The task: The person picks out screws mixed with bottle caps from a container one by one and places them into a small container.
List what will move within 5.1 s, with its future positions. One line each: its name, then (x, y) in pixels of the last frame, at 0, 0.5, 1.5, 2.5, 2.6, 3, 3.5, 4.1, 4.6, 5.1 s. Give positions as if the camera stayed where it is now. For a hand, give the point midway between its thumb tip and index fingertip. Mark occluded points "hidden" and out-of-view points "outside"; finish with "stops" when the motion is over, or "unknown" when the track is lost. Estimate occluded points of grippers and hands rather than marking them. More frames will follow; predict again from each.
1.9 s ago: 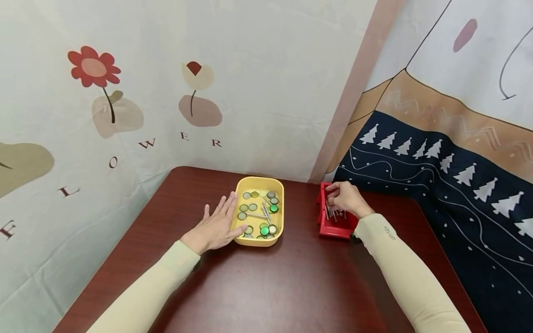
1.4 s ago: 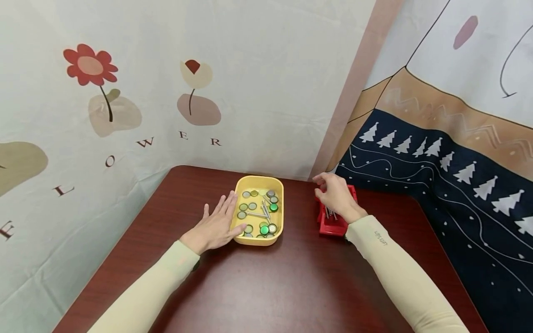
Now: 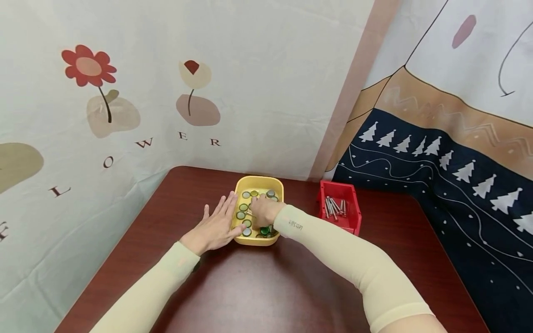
long silver screw: hidden hidden (260, 207) (263, 204) (265, 205) (278, 206) (293, 203) (307, 201) (321, 200) (330, 201)
right hand: (246, 214) (247, 207) (252, 201) (252, 203) (254, 204) (264, 201) (280, 197) (294, 194) (309, 191) (319, 192)

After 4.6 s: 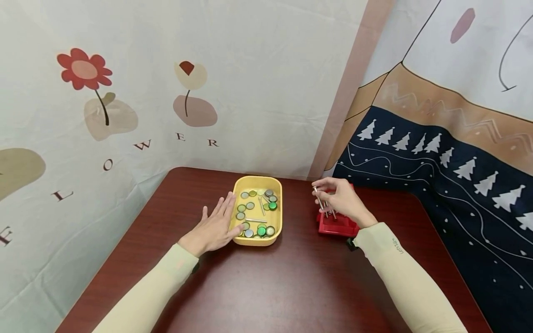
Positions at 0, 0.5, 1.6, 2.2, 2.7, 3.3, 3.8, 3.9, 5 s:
long silver screw: (320, 200) (329, 200) (329, 205) (330, 208) hidden hidden hidden hidden hidden
right hand: (307, 191) (318, 191) (319, 194) (320, 193) (317, 189) (294, 192) (275, 198) (271, 199) (240, 213)

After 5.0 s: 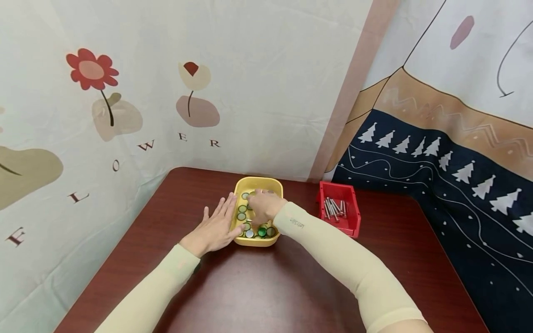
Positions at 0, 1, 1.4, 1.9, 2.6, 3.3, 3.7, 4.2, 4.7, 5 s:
long silver screw: (254, 221) hidden hidden (267, 210) (273, 207) (303, 205) (322, 204) (329, 204) (334, 205) (336, 205)
right hand: (242, 213) (247, 219) (250, 211) (251, 202) (260, 200) (289, 199) (307, 197) (315, 196) (320, 196) (323, 197)

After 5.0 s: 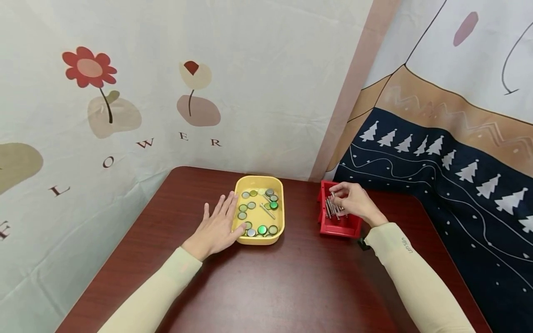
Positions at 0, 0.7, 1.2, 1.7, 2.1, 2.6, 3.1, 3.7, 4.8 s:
right hand: (324, 196) (326, 199) (327, 198) (322, 193) (317, 194) (307, 197) (295, 198) (278, 198) (250, 200)

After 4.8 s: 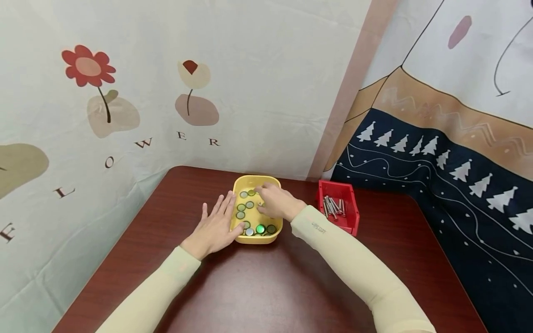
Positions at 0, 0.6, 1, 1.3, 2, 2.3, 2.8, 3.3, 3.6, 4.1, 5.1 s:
silver screw: hidden hidden hidden hidden hidden hidden (261, 201) (267, 202) (270, 203) (282, 205) (302, 207)
right hand: (248, 199) (253, 205) (253, 208) (256, 212) (253, 213) (250, 209) (252, 205) (257, 206) (260, 206) (272, 206) (290, 203)

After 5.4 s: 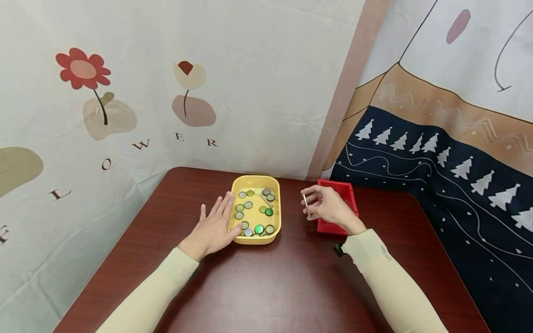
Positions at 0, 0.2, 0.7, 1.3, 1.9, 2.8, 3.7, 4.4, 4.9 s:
silver screw: (306, 206) (311, 205) (323, 203) (332, 200) (337, 200) hidden hidden hidden hidden
right hand: (295, 202) (300, 201) (312, 198) (321, 195) (327, 196) (322, 192) (283, 190) (252, 193) (246, 200)

